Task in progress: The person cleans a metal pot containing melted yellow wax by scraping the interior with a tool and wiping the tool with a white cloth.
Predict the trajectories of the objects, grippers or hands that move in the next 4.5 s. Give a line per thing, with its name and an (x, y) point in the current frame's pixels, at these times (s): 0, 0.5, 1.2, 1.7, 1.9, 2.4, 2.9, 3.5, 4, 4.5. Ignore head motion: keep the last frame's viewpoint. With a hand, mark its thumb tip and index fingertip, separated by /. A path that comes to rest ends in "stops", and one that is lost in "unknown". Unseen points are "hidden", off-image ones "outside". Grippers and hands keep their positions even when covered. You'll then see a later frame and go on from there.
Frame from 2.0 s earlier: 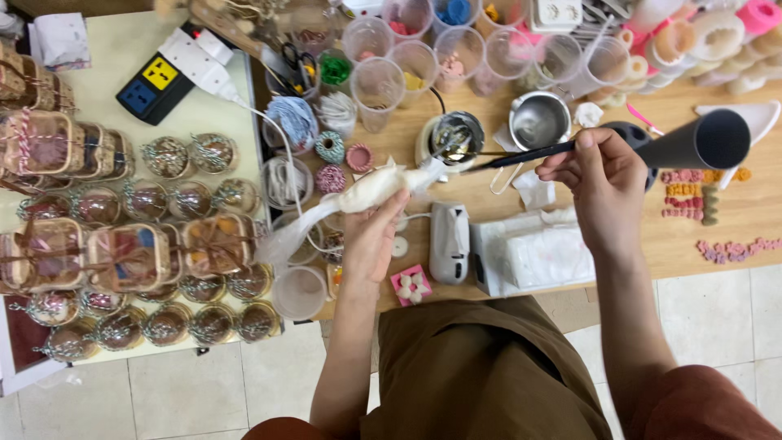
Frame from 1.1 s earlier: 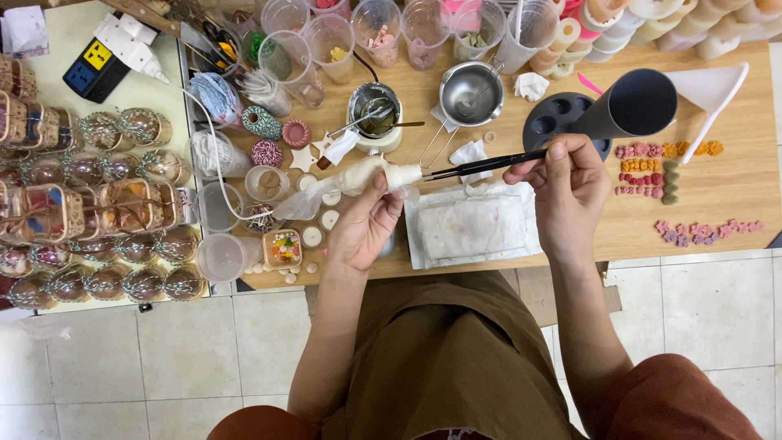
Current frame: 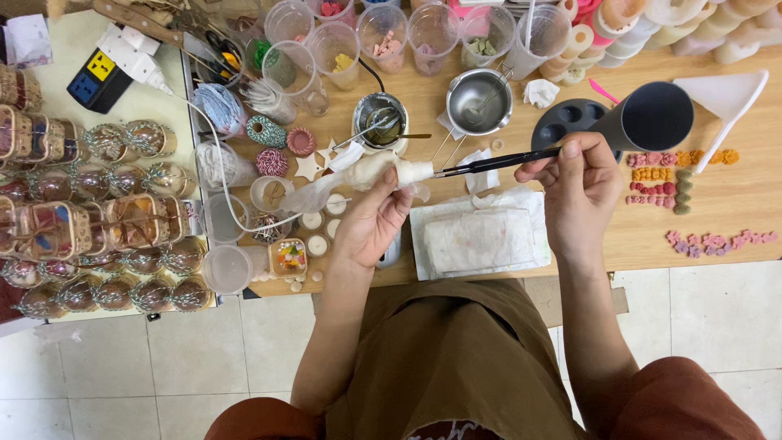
piping bag of white wax: (354, 176) (355, 174) (336, 175) (324, 174) (318, 174) (294, 177) (270, 192) (242, 216) (254, 212) (259, 205)
black tweezers: (501, 161) (496, 161) (464, 170) (457, 166) (456, 166) (454, 158) (483, 132) (401, 111) (391, 131) (392, 129)
white piping nozzle: (418, 171) (420, 169) (408, 169) (404, 165) (401, 162) (402, 142) (436, 112) (369, 119) (377, 136) (381, 137)
left hand: (386, 175)/(391, 165) (389, 172)/(392, 160) (378, 173)/(380, 157) (372, 168)/(371, 151) (370, 164)/(365, 145) (353, 157)/(341, 140) (321, 171)/(316, 155) (287, 195)/(292, 188) (292, 192)/(305, 186) (294, 184)/(306, 178)
right hand: (573, 143)/(559, 149) (566, 145)/(550, 149) (479, 176)/(476, 167) (468, 170)/(469, 163) (468, 169)/(469, 162) (473, 164)/(477, 156) (504, 137)/(507, 133) (411, 114)/(411, 106) (407, 126)/(409, 125) (398, 126)/(401, 121)

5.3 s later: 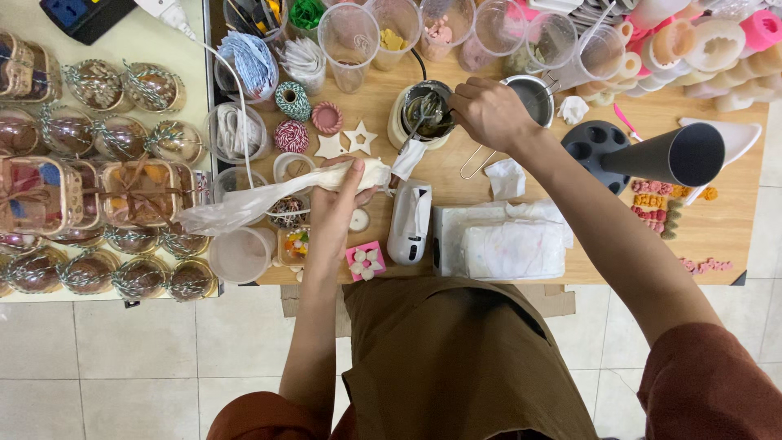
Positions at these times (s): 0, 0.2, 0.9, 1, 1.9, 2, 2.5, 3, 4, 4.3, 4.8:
piping bag of white wax: (308, 182) (308, 181) (309, 183) (309, 183) (323, 195) (323, 195) (327, 198) (343, 198) (462, 212) (459, 238) (463, 246)
black tweezers: (448, 111) (449, 111) (451, 112) (452, 111) (449, 111) (449, 111) (445, 107) (445, 106) (439, 113) (446, 116) (431, 112)
left hand: (356, 164)/(360, 158) (357, 166)/(359, 159) (361, 169)/(362, 162) (363, 170)/(360, 163) (373, 180)/(377, 181) (374, 181)/(377, 180) (377, 183)/(384, 184) (355, 176)/(381, 183) (470, 240)/(474, 237) (478, 249)/(467, 244) (488, 249)/(479, 261)

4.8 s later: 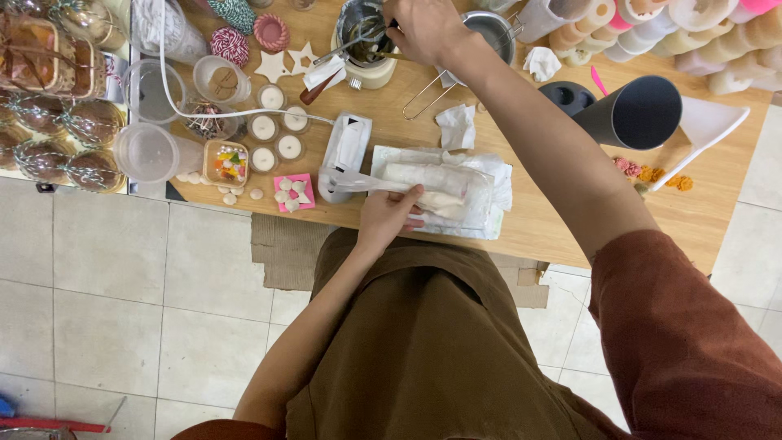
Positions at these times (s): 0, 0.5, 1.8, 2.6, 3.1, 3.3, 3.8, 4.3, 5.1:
white tissue piece: (456, 127) (463, 127) (305, 48) (255, 88) (329, 83) (327, 79) (275, 29) (332, 51) (350, 58)
left hand: (420, 186)/(417, 204) (452, 155)/(462, 142) (287, 37)/(297, 35) (301, 91)/(294, 87) (332, 117)/(330, 108) (344, 116)/(333, 106) (262, 37)/(252, 6) (318, 49)/(317, 48) (337, 55)/(333, 54)

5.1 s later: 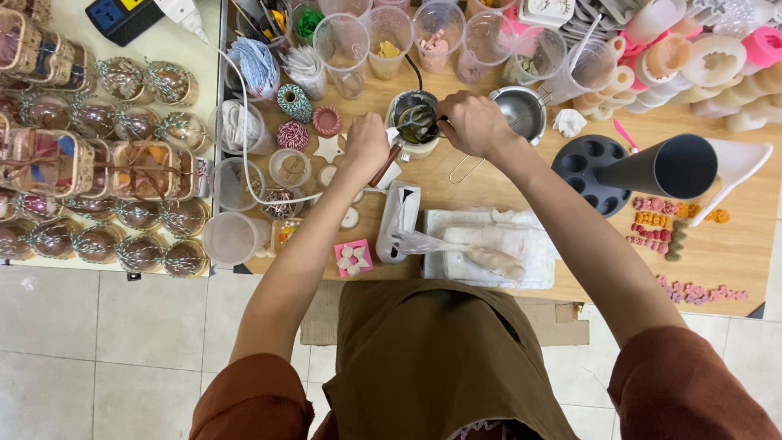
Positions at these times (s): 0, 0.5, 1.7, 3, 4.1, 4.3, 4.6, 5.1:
black tweezers: (437, 121) (437, 119) (426, 108) (428, 111) (439, 116) stops
white tissue piece: (391, 134) hidden hidden hidden (386, 119) (384, 122) hidden hidden
left hand: (384, 136)/(380, 134) (388, 108)/(393, 93) (391, 105)/(392, 94) (387, 106)/(391, 90) (374, 125)/(383, 112) (373, 125)/(379, 118) (377, 127)/(379, 120) (387, 141)/(384, 128)
right hand: (443, 126)/(445, 119) (442, 121)/(448, 116) (430, 110)/(436, 104) (434, 115)/(437, 109) (443, 118)/(446, 113) stops

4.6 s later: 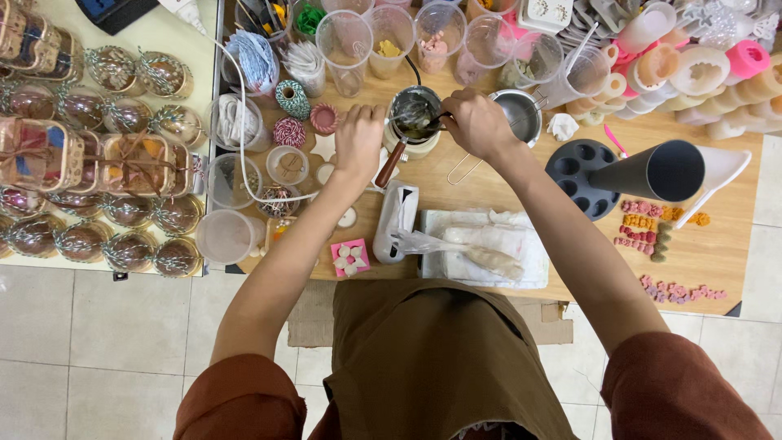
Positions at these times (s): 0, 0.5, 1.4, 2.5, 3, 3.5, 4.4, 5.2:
metal spoon: (401, 117) (402, 121) (402, 114) (422, 113) (423, 114) (413, 113) stops
left hand: (375, 126)/(377, 119) (385, 140)/(382, 128) (379, 129)/(383, 114) (407, 113)/(401, 103) (413, 113)/(407, 99) (397, 104)/(393, 87) (396, 112)/(393, 93) (389, 107)/(387, 91)

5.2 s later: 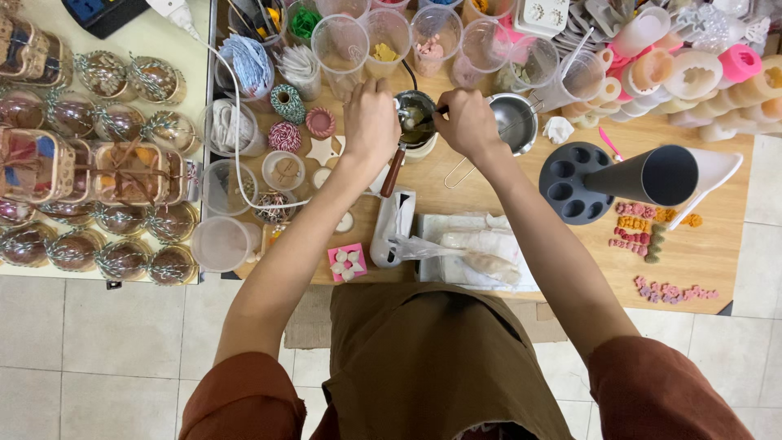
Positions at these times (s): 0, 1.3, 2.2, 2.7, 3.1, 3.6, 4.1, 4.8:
black tweezers: (437, 111) (443, 100) (444, 105) (442, 106) (431, 105) (429, 105) (459, 99) (439, 105)
right hand: (437, 113)/(440, 107) (447, 100)/(451, 96) (444, 102)/(453, 100) (445, 103)/(456, 102) (436, 103)/(442, 103) (433, 105)/(437, 102) (461, 100)/(465, 95) (445, 109)/(450, 105)

